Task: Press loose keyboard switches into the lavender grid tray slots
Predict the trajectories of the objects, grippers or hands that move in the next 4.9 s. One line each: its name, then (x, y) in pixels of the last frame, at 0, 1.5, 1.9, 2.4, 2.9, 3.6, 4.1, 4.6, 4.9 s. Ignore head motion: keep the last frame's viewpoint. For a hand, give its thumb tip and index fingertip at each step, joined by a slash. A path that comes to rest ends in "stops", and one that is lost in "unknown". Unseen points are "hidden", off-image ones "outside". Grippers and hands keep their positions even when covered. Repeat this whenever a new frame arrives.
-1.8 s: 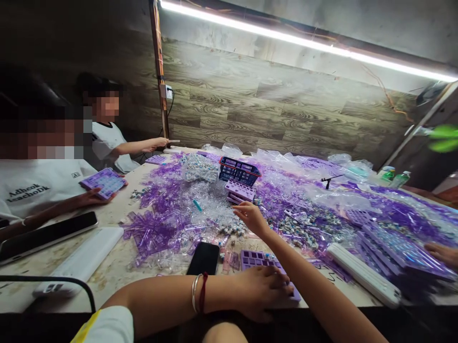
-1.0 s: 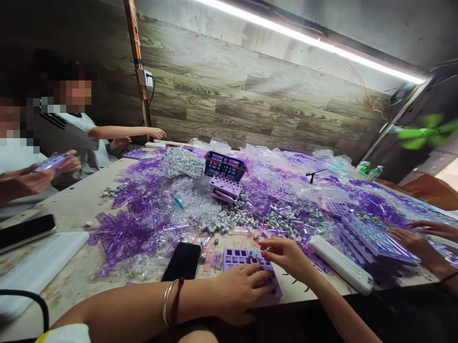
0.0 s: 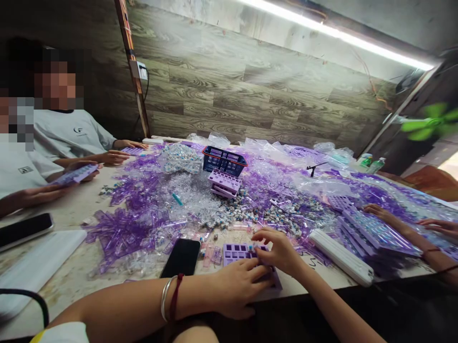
small pale keyboard switch: hidden hidden hidden hidden (260, 220) (256, 221) (242, 246) stops
right hand: (259, 248)/(252, 244) (256, 248)/(250, 248) (255, 245)/(250, 246) (253, 252)/(247, 245) (263, 221)/(258, 220) (259, 221)/(255, 220) (246, 248)/(240, 247) (246, 248)/(238, 250) (247, 248)/(242, 249)

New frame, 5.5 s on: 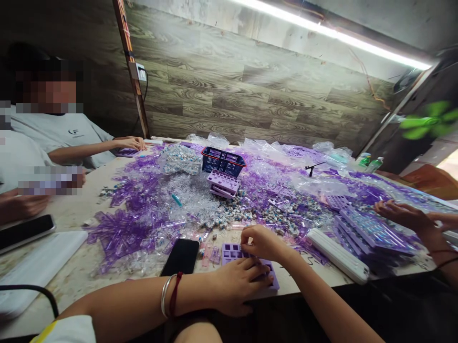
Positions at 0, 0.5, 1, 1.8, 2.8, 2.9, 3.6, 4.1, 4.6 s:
small pale keyboard switch: hidden hidden hidden (219, 221) (242, 242) (241, 244) (239, 246) (240, 246) hidden
left hand: (253, 314)/(275, 279) (252, 314)/(275, 282) (252, 314)/(275, 280) (253, 313)/(280, 288) (252, 313)/(274, 278) (253, 314)/(274, 279) (252, 314)/(276, 284) (252, 315)/(275, 279) (252, 313)/(274, 280)
right hand: (247, 245)/(244, 248) (248, 246)/(243, 248) (247, 246)/(243, 249) (229, 227)/(217, 220) (250, 245)/(241, 242) (249, 247)/(241, 244) (245, 247)/(238, 246) stops

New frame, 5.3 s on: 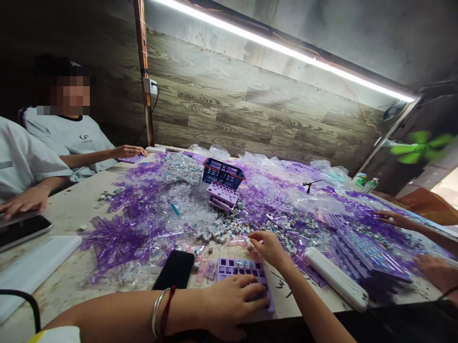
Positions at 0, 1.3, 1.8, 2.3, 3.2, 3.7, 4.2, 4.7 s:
small pale keyboard switch: (250, 237) (230, 261) (232, 262) (231, 261) (231, 262) hidden hidden hidden
small pale keyboard switch: hidden hidden hidden hidden hidden hidden (232, 239) (240, 249)
right hand: (251, 240)/(246, 241) (236, 262)/(230, 260) (236, 261)/(229, 263) (236, 260)/(232, 263) (235, 261)/(233, 263) (232, 242)/(223, 236) (236, 243)/(230, 238) (246, 251)/(238, 250)

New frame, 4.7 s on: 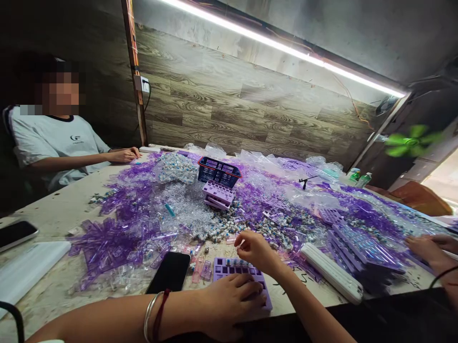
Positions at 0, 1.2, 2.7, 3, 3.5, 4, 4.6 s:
small pale keyboard switch: (237, 248) (233, 261) (226, 262) (225, 262) (225, 263) (226, 263) (229, 262)
right hand: (242, 250)/(235, 249) (240, 262)/(233, 260) (230, 263)/(228, 261) (230, 263)/(227, 261) (230, 264)/(227, 263) (229, 265)/(227, 263) (232, 261)/(228, 259)

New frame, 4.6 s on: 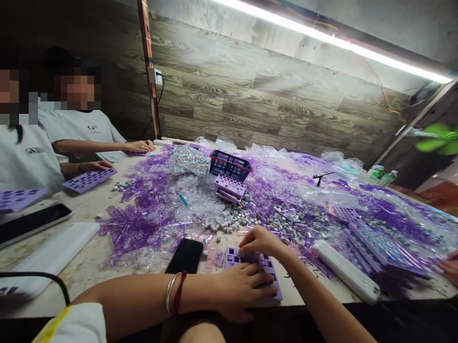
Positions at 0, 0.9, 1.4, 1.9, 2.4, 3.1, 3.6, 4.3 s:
small pale keyboard switch: hidden hidden hidden hidden (251, 226) (262, 242) (263, 251) (263, 252)
left hand: (253, 323)/(279, 290) (254, 322)/(279, 291) (254, 324)/(276, 290) (261, 321)/(273, 276) stops
right hand: (242, 250)/(238, 248) (243, 254)/(241, 252) (254, 239)/(252, 240) (261, 228)/(256, 225) (255, 226)/(249, 222) (265, 244)/(261, 243) (269, 254)/(262, 253) (269, 253)/(261, 256)

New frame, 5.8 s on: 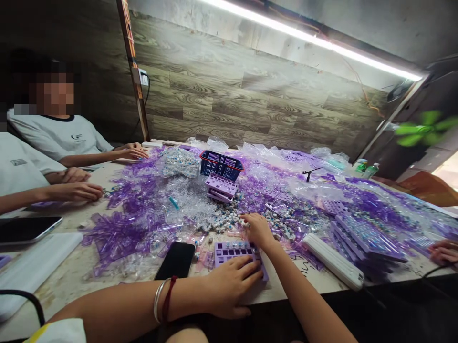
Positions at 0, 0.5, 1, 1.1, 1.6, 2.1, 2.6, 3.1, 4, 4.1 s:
small pale keyboard switch: (242, 219) (247, 222) (255, 234) (256, 237) (256, 247) (257, 246) (258, 247) (255, 250) stops
right hand: (248, 226)/(240, 218) (251, 225)/(243, 223) (255, 236)/(253, 233) (256, 240)/(256, 239) (260, 248)/(256, 247) (259, 247)/(255, 245) (259, 248)/(256, 246) (258, 251)/(255, 250) (260, 244)/(255, 240) (263, 242)/(257, 242)

